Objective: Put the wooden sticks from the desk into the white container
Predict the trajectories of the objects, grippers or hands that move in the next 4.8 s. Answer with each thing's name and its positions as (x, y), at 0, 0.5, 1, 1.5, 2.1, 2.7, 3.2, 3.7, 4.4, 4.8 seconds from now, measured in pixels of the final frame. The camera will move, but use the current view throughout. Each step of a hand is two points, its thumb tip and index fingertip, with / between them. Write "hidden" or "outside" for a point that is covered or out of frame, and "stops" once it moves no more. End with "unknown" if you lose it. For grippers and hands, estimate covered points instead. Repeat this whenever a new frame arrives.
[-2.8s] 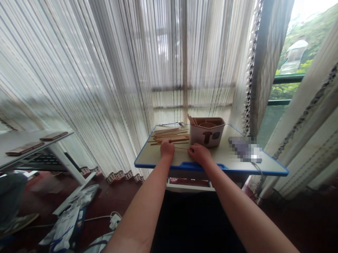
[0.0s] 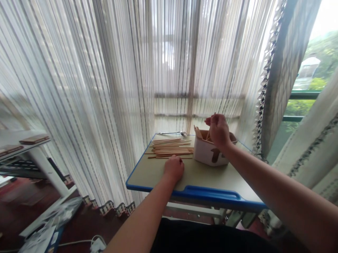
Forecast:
light wooden stick: hidden hidden (175, 157) (180, 162) (207, 172) (207, 169) (208, 170) (205, 175) (256, 133) (217, 108)
left hand: (181, 162)/(182, 163) (181, 163)/(181, 163) (175, 161)/(174, 156) (171, 160)/(172, 157) (186, 164)/(184, 163) (186, 164)/(184, 163) (186, 165)/(185, 164) (185, 165)/(185, 163) (189, 147)/(187, 144) (184, 148)/(185, 144)
right hand: (214, 117)/(211, 117) (198, 127)/(196, 124) (189, 155)/(184, 150) (190, 162)/(187, 164) (230, 180)/(227, 179) (232, 175)/(227, 173) (234, 176)/(227, 173) (229, 180)/(223, 179) (228, 151)/(223, 156) (201, 124)/(201, 126)

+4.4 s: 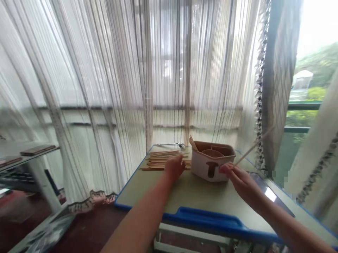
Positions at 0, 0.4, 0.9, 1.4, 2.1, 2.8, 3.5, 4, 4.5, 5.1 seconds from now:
light wooden stick: (252, 148) (210, 120) (200, 139) (197, 144) hidden hidden hidden hidden hidden hidden
long brown wooden stick: hidden hidden hidden hidden hidden (173, 167) (176, 167) (189, 161) (208, 160) (223, 160)
left hand: (184, 161)/(183, 157) (180, 162)/(181, 157) (179, 160)/(180, 154) (181, 164)/(181, 164) (183, 167)/(182, 167) (183, 169)/(183, 170) (186, 170)/(184, 169) (182, 161)/(179, 162) (182, 161)/(178, 165) (184, 162)/(181, 167)
right hand: (224, 167)/(219, 173) (195, 136)/(196, 138) (192, 136)/(197, 145) (191, 135)/(195, 142) (187, 162)/(185, 168) (191, 165)/(189, 164) (193, 166)/(194, 169) (205, 157)/(205, 158) (225, 155)/(230, 153) (214, 157)/(211, 162)

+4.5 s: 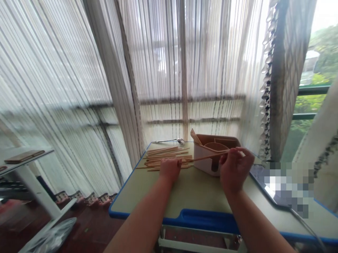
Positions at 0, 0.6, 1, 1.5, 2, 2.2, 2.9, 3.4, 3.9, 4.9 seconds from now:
long brown wooden stick: (210, 156) (227, 155) (261, 110) (231, 110) (214, 124) (213, 126) (239, 131) (247, 131) (244, 124) (243, 130)
left hand: (182, 159)/(177, 163) (184, 160)/(181, 165) (188, 166)/(184, 168) (191, 168)/(184, 171) (191, 167)/(184, 171) (191, 166)/(184, 171) (190, 164)/(182, 169) (189, 163)/(181, 169) (187, 163)/(182, 170) (178, 164)/(180, 162)
right hand: (230, 150)/(235, 147) (218, 153)/(214, 159) (248, 109)/(242, 118) (226, 109)/(224, 119) (210, 128)/(211, 136) (209, 129)/(210, 134) (237, 130)/(233, 130) (243, 130)/(237, 133) (240, 126)/(238, 130) (216, 172)/(213, 166)

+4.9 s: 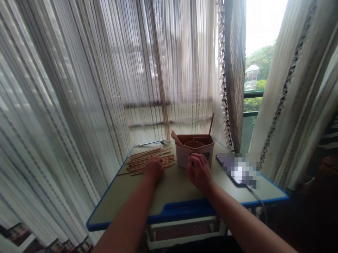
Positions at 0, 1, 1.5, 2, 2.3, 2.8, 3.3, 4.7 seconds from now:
light wooden stick: hidden (169, 169) (171, 167) (177, 164) (180, 162) (187, 159) (188, 161) (196, 158)
left hand: (161, 165)/(162, 163) (166, 173)/(168, 171) (171, 171)/(174, 171) (166, 169)/(166, 167) (165, 167)/(165, 167) (166, 167)/(167, 165) (169, 167)/(168, 169) (176, 171)/(175, 171)
right hand: (191, 167)/(188, 162) (183, 175)/(184, 175) (184, 171)/(182, 172) (193, 164)/(192, 162) (200, 161)/(197, 159) (208, 159)/(205, 156) (208, 158)/(206, 156) (196, 163)/(195, 162)

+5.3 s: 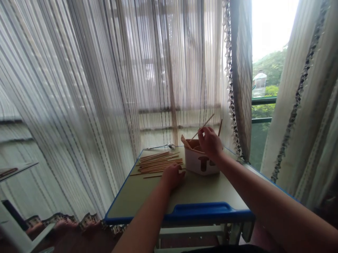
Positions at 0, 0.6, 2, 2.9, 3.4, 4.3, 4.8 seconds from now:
light wooden stick: (201, 129) (185, 139) (186, 144) hidden hidden hidden hidden
light wooden stick: (162, 176) (162, 176) (162, 176) (171, 178) (189, 163) (193, 162) (192, 163)
left hand: (185, 172)/(182, 170) (184, 173)/(182, 171) (181, 171)/(179, 170) (176, 178)/(181, 174) (170, 166)/(170, 163) stops
right hand: (201, 131)/(200, 133) (188, 143)/(188, 145) (186, 147)/(187, 147) (189, 178)/(188, 179) (210, 163)/(208, 162) (217, 162)/(214, 160) (215, 162)/(214, 160)

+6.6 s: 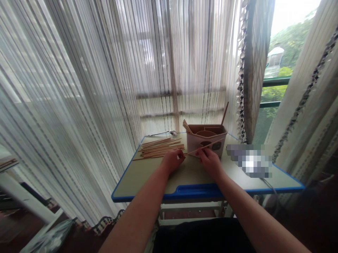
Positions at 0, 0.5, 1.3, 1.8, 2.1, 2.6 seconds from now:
light wooden stick: (206, 146) (207, 146) (206, 146) (206, 147) (206, 147) (227, 122)
right hand: (200, 150)/(198, 154) (204, 148)/(201, 149) (201, 150)/(197, 149) (201, 150)/(198, 149) (202, 149)/(198, 151) (221, 126)/(219, 126)

